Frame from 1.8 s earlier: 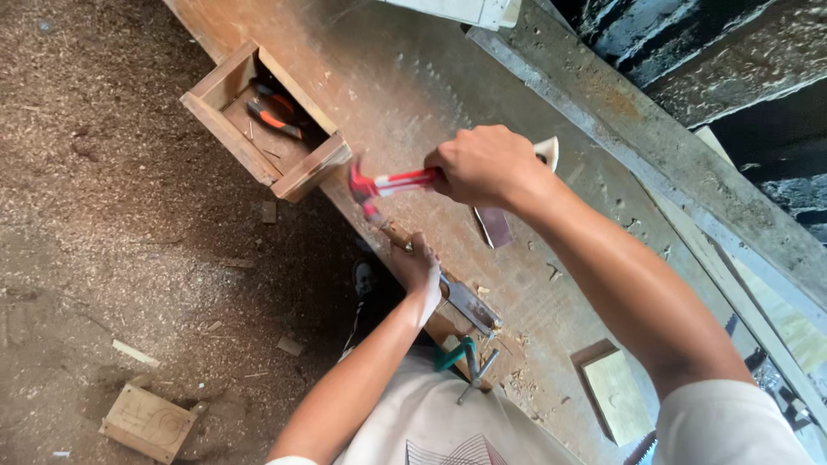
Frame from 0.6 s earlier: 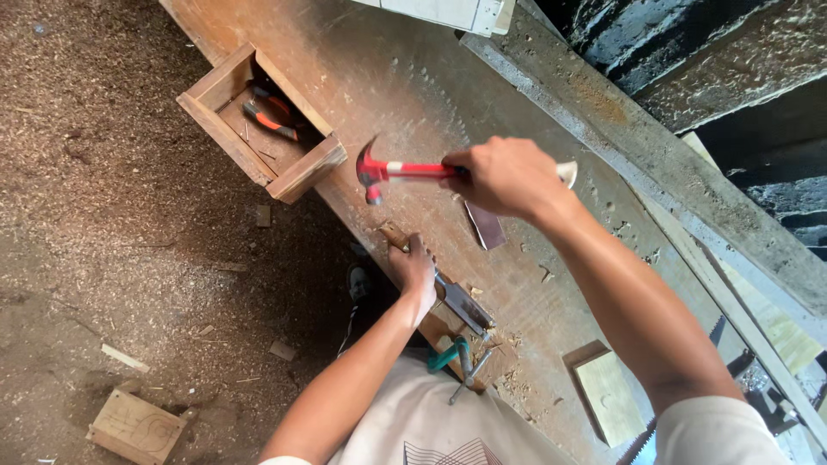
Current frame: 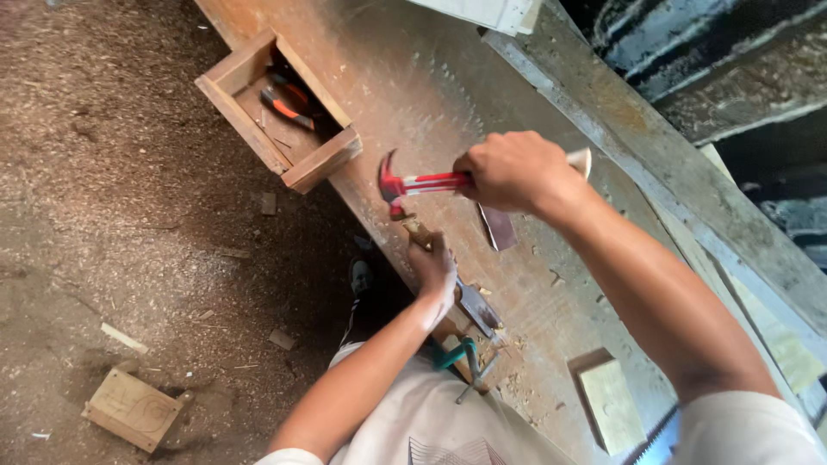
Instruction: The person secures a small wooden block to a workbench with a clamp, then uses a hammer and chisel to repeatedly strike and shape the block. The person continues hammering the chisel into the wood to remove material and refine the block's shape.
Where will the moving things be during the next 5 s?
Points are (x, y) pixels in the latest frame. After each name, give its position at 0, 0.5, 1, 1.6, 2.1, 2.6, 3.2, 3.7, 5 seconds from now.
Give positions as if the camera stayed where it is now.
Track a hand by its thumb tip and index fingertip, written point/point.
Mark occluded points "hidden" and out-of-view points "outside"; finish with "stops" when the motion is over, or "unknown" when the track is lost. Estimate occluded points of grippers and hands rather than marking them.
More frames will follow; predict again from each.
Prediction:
red claw hammer: (463, 180) (470, 143) (473, 183) (496, 187) (492, 168) (493, 189) (563, 233) (565, 256) (486, 108)
wide chisel with wooden handle: (454, 278) (453, 278) (456, 280) (454, 286) (462, 285) (464, 296) (451, 248) (447, 253) (439, 258)
left hand: (440, 231)/(438, 234) (436, 232)/(434, 237) (442, 233)/(440, 240) (440, 239)/(441, 251) (449, 237)/(448, 251) (455, 245)/(453, 254) (434, 190)/(427, 207) (429, 198)/(425, 221) (429, 206)/(426, 225)
right hand: (458, 188)/(463, 181) (470, 155)/(470, 139) (469, 192)/(475, 181) (497, 196)/(496, 184) (494, 185)/(489, 170) (494, 202)/(492, 185) (565, 249)/(571, 234) (566, 271)/(573, 259) (482, 117)/(487, 98)

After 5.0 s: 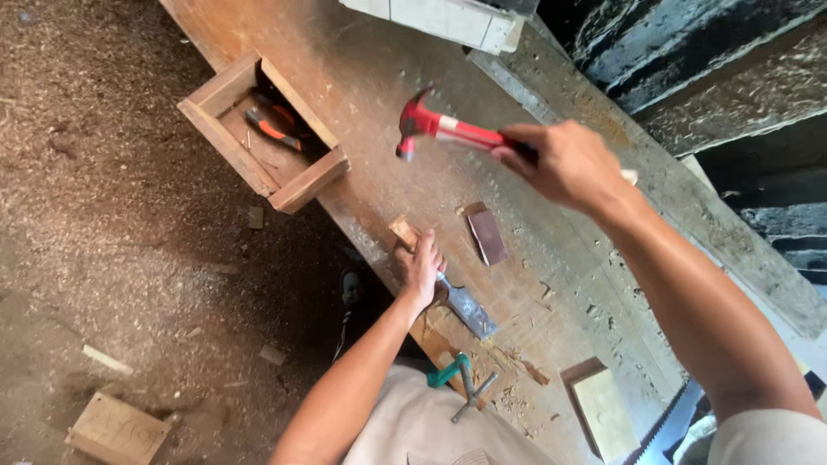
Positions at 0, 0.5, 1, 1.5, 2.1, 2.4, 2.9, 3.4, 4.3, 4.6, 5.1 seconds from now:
red claw hammer: (494, 139) (460, 154) (457, 156) (457, 159) (459, 170) (493, 236) (464, 273) (420, 241) (378, 210) (358, 209) (360, 212)
wide chisel with wooden handle: (443, 279) (448, 280) (445, 277) (441, 278) (445, 279) (456, 287) (468, 299) (457, 299) (459, 288) (465, 289) (469, 288)
left hand: (431, 227)/(428, 245) (440, 231)/(435, 246) (434, 232)/(431, 248) (429, 232)/(425, 249) (438, 236)/(435, 253) (410, 238)/(446, 249) (440, 250)/(441, 246) (436, 242)/(432, 240) (393, 191)/(396, 206) (379, 201)/(377, 218) (369, 193)/(364, 217)
right hand: (490, 150)/(493, 129) (460, 167)/(506, 149) (458, 175)/(507, 153) (447, 172)/(496, 152) (472, 189)/(476, 191) (495, 275)/(496, 251) (445, 310)/(461, 289) (389, 284)/(421, 264) (407, 247)/(427, 248) (438, 244)/(445, 248) (445, 240)/(452, 236)

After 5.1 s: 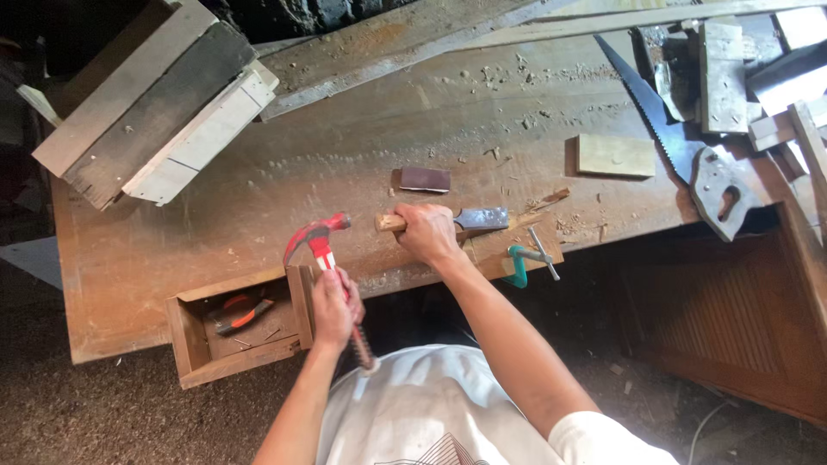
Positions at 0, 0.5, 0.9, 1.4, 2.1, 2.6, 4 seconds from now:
left hand: (324, 270)/(343, 283) (343, 272)/(353, 291) (319, 269)/(337, 287) (319, 285)/(341, 300) (327, 275)/(347, 291) (334, 279)/(354, 298) (324, 281)/(346, 299)
right hand: (394, 222)/(394, 215) (392, 229)/(392, 222) (396, 234)/(391, 225) (391, 228)/(399, 228) (392, 227)/(399, 226) (394, 226)/(399, 227) (396, 234)/(397, 233)

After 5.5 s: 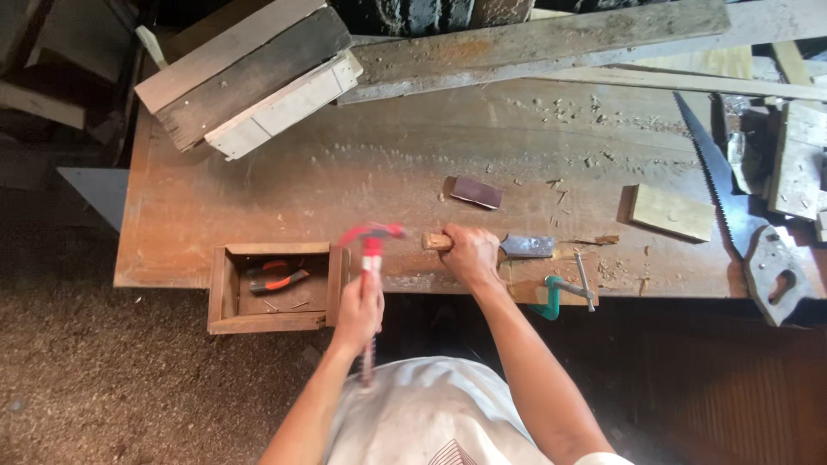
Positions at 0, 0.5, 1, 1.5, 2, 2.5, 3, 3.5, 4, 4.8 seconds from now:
red claw hammer: (370, 293) (380, 294) (358, 286) (384, 293) (382, 296) (387, 297) (375, 299) (380, 298) (366, 301) (367, 296)
left hand: (374, 272)/(382, 297) (387, 273)/(390, 299) (343, 274)/(366, 285) (389, 276)/(396, 300) (397, 280)/(394, 305) (400, 283)/(396, 303) (372, 279)/(385, 303) (382, 278)/(390, 304) (358, 276)/(375, 299) (364, 276)/(378, 301)

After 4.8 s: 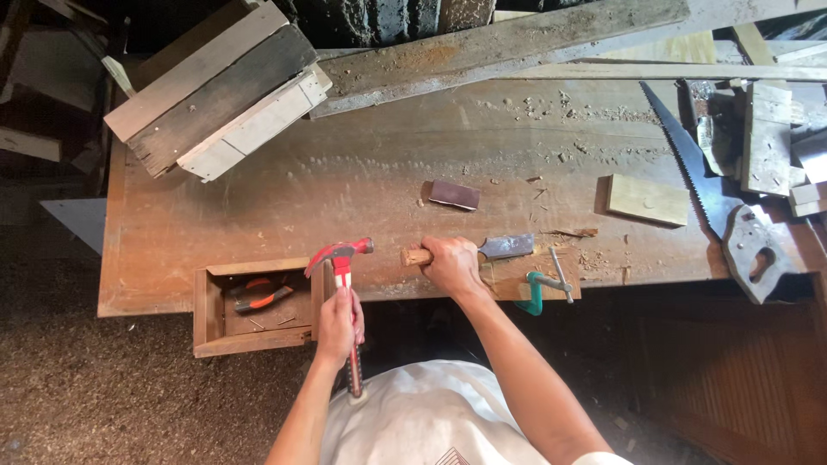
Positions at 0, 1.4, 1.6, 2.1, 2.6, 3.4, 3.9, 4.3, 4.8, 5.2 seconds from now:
red claw hammer: (348, 307) (375, 275) (389, 252) (454, 213) (464, 212) (466, 216) (466, 223) (449, 197) (467, 86) (472, 86)
wide chisel with wooden handle: (468, 251) (516, 181) (531, 168) (537, 174) (538, 176) (536, 174) (537, 172) (534, 173) (536, 177) (539, 168)
left hand: (344, 287)/(359, 311) (364, 252)/(382, 272) (381, 226)/(396, 248) (446, 186)/(460, 207) (454, 188)/(469, 209) (460, 194)/(472, 216) (458, 197)/(471, 219) (457, 170)/(455, 187) (497, 64)/(483, 70) (502, 65)/(483, 80)
right hand: (413, 249)/(426, 253) (487, 140)/(501, 150) (515, 113)/(526, 126) (529, 112)/(530, 119) (529, 118)/(531, 127) (524, 116)/(526, 131) (523, 113)/(526, 127) (519, 124)/(524, 132) (520, 121)/(522, 134) (527, 116)/(529, 129)

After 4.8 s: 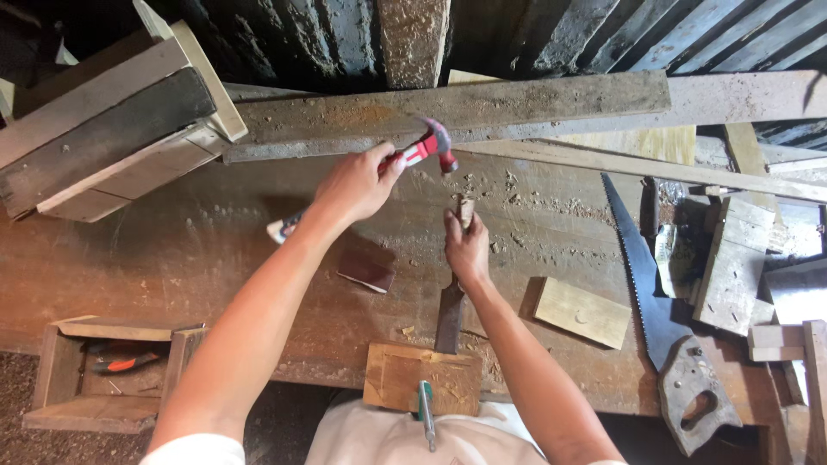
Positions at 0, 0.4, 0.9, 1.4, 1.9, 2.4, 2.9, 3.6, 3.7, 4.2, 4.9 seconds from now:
red claw hammer: (370, 177) (381, 173) (403, 154) (407, 136) (399, 124) (399, 128) (397, 133) (399, 132) (396, 129) (381, 135) (387, 138)
left hand: (404, 158)/(395, 157) (415, 157)/(400, 164) (453, 150)/(415, 171) (455, 143)/(417, 157) (449, 136)/(403, 147) (452, 133)/(424, 152) (445, 130)/(404, 153) (444, 125)/(404, 150) (438, 113)/(400, 143) (428, 129)/(389, 149) (434, 135)/(400, 155)

